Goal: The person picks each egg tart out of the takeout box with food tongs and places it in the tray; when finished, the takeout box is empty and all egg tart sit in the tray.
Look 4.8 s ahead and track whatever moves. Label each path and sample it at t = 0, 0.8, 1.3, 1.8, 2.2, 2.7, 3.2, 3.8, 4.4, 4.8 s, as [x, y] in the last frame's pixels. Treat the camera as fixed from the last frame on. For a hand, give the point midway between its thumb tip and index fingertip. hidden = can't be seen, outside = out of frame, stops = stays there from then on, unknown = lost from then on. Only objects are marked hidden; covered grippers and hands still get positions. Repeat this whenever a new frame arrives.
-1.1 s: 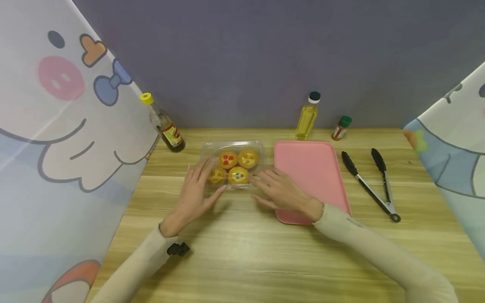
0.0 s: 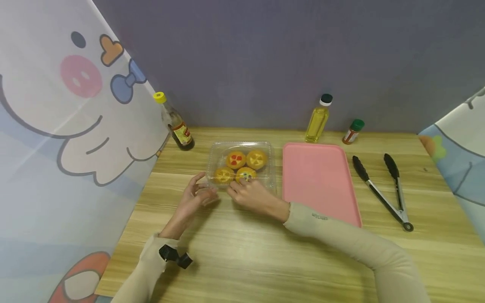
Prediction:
right hand: [231, 191] [224, 190] [223, 188] [218, 189] [216, 188] [215, 186] [215, 184] [216, 182] stops

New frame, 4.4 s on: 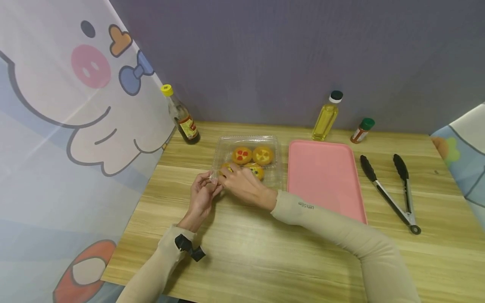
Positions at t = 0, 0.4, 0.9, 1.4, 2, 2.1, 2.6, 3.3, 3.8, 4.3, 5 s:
left hand: [213, 178] [213, 179] [211, 180] [211, 179] [210, 157] [212, 151] [220, 142] [217, 146] [215, 151] [211, 155] [210, 160]
right hand: [222, 178] [224, 176] [222, 169] [232, 157] [269, 143] [273, 141] [282, 134] [280, 143] [278, 144] [278, 140] [279, 140]

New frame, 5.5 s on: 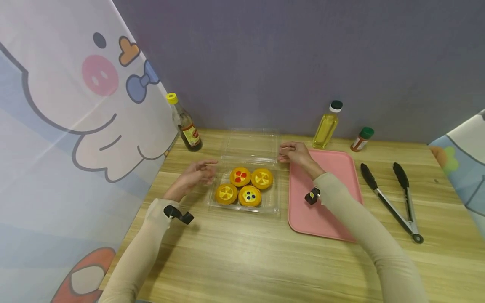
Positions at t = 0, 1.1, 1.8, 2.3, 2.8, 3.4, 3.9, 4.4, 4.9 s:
black and steel food tongs: [396, 199] [396, 199] [396, 199] [396, 199] [393, 196] [395, 195] [385, 186] [357, 180] [329, 182]
right hand: [280, 148] [329, 171] [391, 188] [411, 197] [404, 199] [407, 199] [391, 190] [362, 185] [334, 187]

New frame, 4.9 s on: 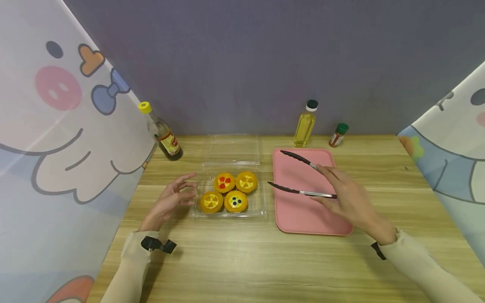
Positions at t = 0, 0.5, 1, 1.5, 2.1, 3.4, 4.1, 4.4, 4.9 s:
black and steel food tongs: [313, 180] [295, 184] [276, 189] [270, 188] [267, 188] [272, 187] [290, 172] [297, 166] [307, 162]
egg tart with blueberries: [236, 202] [236, 202] [236, 202] [236, 202] [235, 201] [237, 192] [253, 171] [264, 163] [276, 155]
right hand: [318, 185] [299, 188] [280, 194] [273, 191] [267, 191] [277, 189] [296, 176] [307, 170] [315, 164]

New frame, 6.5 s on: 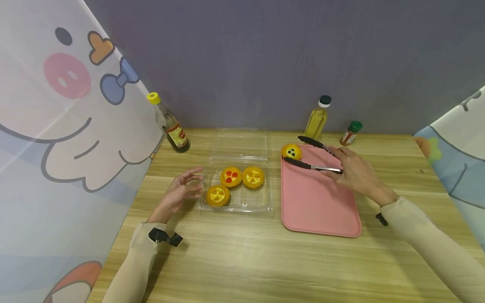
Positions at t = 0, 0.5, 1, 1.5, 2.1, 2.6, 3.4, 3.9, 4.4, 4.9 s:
black and steel food tongs: [322, 159] [308, 163] [283, 173] [270, 180] [256, 183] [245, 181] [244, 182] [247, 183] [260, 181] [279, 177]
egg tart with yellow fruit: [218, 196] [218, 196] [218, 196] [218, 196] [218, 196] [218, 196] [218, 195] [220, 193] [230, 186] [247, 177]
right hand: [328, 161] [314, 165] [290, 177] [275, 182] [259, 184] [247, 181] [243, 183] [249, 182] [265, 182] [285, 179]

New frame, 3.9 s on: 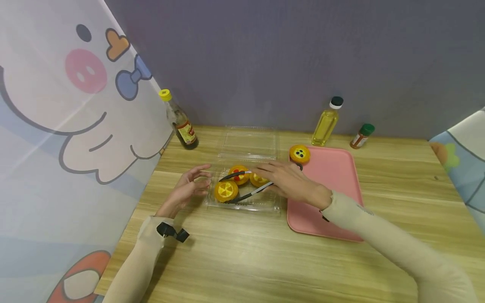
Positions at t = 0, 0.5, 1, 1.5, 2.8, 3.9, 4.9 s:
black and steel food tongs: [255, 182] [268, 180] [287, 177] [307, 174] [350, 169] [358, 169] [337, 167]
egg tart with yellow fruit: [227, 191] [237, 185] [254, 176] [273, 168] [318, 158] [327, 158] [328, 158]
right hand: [257, 181] [273, 182] [293, 179] [314, 177] [360, 173] [367, 172] [346, 171]

